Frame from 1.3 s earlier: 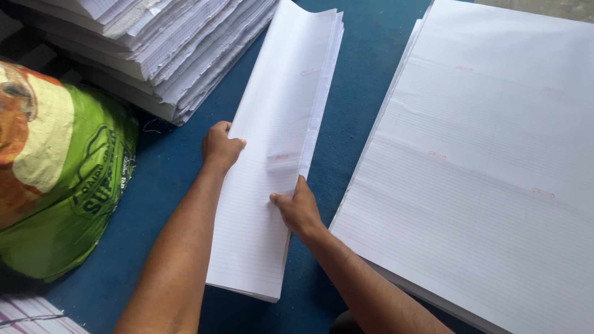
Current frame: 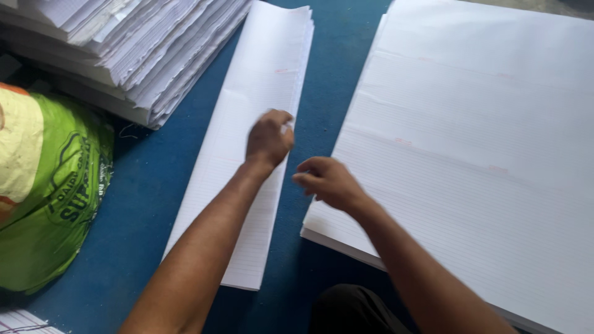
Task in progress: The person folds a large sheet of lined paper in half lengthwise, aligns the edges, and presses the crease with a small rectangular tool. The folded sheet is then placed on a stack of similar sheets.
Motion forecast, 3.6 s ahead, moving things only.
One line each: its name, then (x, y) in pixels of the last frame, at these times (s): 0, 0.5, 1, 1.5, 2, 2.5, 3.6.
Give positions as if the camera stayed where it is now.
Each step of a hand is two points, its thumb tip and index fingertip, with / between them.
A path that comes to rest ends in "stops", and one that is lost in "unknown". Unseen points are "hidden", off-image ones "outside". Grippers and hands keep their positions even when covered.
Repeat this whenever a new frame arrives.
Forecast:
large flat lined paper sheet: (469, 148) (469, 148) (469, 148) (469, 148) (469, 148) (538, 190) (537, 192)
left hand: (287, 130)/(289, 123) (371, 191)/(373, 187) (451, 226)/(451, 224) outside/(593, 304) outside outside outside
right hand: (297, 178)/(302, 174) (450, 208)/(450, 204) (534, 267)/(533, 260) outside outside outside outside

